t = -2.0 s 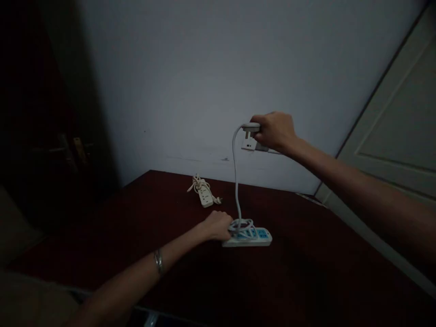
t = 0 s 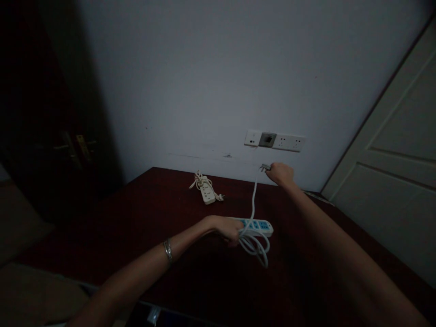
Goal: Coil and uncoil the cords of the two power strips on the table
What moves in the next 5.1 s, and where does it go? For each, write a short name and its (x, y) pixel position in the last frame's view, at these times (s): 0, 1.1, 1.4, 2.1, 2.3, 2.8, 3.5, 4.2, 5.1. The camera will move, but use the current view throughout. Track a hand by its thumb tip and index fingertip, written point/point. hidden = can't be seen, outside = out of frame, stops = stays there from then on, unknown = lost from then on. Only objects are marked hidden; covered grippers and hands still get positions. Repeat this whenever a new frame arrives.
white power strip with blue sockets and cord: (250, 226) (249, 229) (247, 221) (246, 214) (247, 214) (246, 215) (249, 213) (248, 211) (252, 208)
left hand: (231, 246)/(235, 244) (233, 219)/(235, 213) (213, 183)/(211, 179) unknown
right hand: (268, 170)/(273, 169) (264, 190)/(271, 190) (273, 223)/(275, 224) (256, 294)/(251, 284) (243, 296)/(240, 284) (250, 153)/(251, 161) (243, 224)/(242, 226) (248, 175)/(248, 174) (218, 200)/(209, 209)

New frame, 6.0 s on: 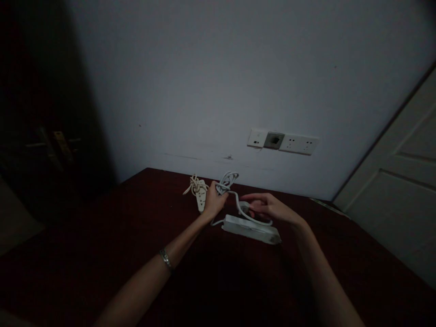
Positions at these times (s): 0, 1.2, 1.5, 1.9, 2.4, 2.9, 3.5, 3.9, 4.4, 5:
left hand: (227, 193)/(222, 189) (236, 202)/(230, 191) (228, 191)/(236, 188) (231, 181)/(234, 190) (231, 186)/(232, 190) (230, 188)/(229, 176) (234, 191)/(239, 184) (236, 205)/(241, 191) (237, 200)/(236, 191) (238, 204)/(237, 196)
right hand: (249, 208)/(241, 200) (238, 197)/(231, 190) (239, 198)/(233, 192) (233, 198)/(229, 194) (229, 209)/(230, 201) (230, 208)/(230, 199) (237, 205)/(238, 196) (243, 203)/(241, 195) (239, 200)/(236, 194) (252, 230)/(245, 220)

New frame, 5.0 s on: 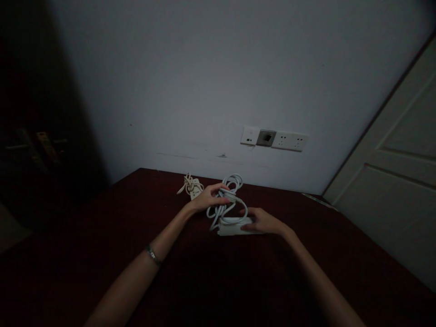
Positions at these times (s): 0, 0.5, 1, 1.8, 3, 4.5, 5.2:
left hand: (231, 202)/(230, 194) (227, 199)/(225, 188) (225, 190)/(220, 182) (231, 209)/(231, 196) (229, 199)/(225, 191) (230, 206)/(226, 202) (229, 210)/(228, 200)
right hand: (245, 226)/(239, 217) (242, 228)/(241, 223) (241, 231)/(238, 224) (237, 233)/(235, 227) (232, 205)/(232, 197) (231, 207)/(235, 206) (233, 200)/(237, 202)

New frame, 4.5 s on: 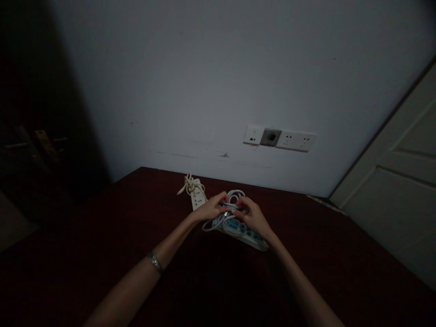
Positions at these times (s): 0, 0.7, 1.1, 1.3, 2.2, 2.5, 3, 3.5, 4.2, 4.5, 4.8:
left hand: (231, 210)/(227, 205) (230, 214)/(230, 203) (229, 207)/(226, 201) (228, 205)/(226, 201) (232, 213)/(227, 206) (233, 213)/(230, 207) (234, 215)/(234, 210) (236, 204)/(230, 207) (239, 214)/(237, 212) (236, 215)/(236, 208) (237, 216)/(236, 212)
right hand: (233, 211)/(236, 209) (235, 203)/(239, 205) (232, 211)/(236, 205) (233, 211)/(237, 205) (237, 210)/(242, 214) (237, 212)/(235, 203) (236, 207)/(238, 209) (238, 201)/(243, 204) (229, 192)/(238, 193) (230, 191)/(240, 191) (245, 182)/(255, 187)

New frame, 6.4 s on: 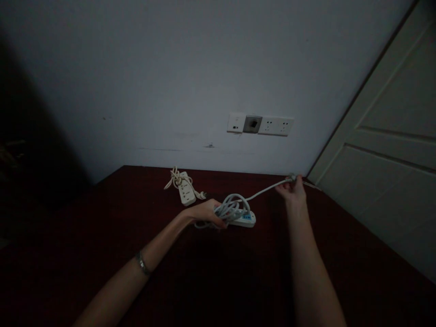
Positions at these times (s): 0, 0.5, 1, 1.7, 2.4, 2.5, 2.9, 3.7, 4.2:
left hand: (224, 231)/(224, 223) (221, 196)/(225, 197) (233, 221)/(239, 194) (241, 259)/(250, 233) (241, 286)/(246, 258) (241, 273)/(246, 247) (242, 246)/(238, 219) (244, 257)/(247, 229) (241, 251)/(250, 230)
right hand: (300, 175)/(293, 178) (252, 168)/(249, 167) (266, 173)/(266, 173) (267, 173)/(268, 176) (263, 183)/(264, 186) (267, 183)/(265, 186) (271, 183)/(269, 187) (255, 170)/(255, 173) (256, 168)/(253, 170)

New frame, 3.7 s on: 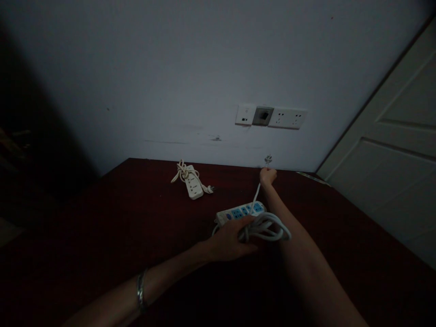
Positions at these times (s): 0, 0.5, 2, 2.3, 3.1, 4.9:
white power strip with blue sockets and cord: (240, 213) (240, 213) (242, 215) (246, 218) (246, 220) (259, 228)
left hand: (259, 252)/(261, 224) (257, 246)/(264, 225) (248, 221)/(252, 236) (236, 204)/(239, 213) (223, 215)/(236, 207) (215, 222)/(225, 200)
right hand: (264, 165)/(264, 167) (266, 162)/(262, 164) (267, 157)/(262, 159) (290, 164)/(289, 162) (291, 197)/(283, 184) unknown

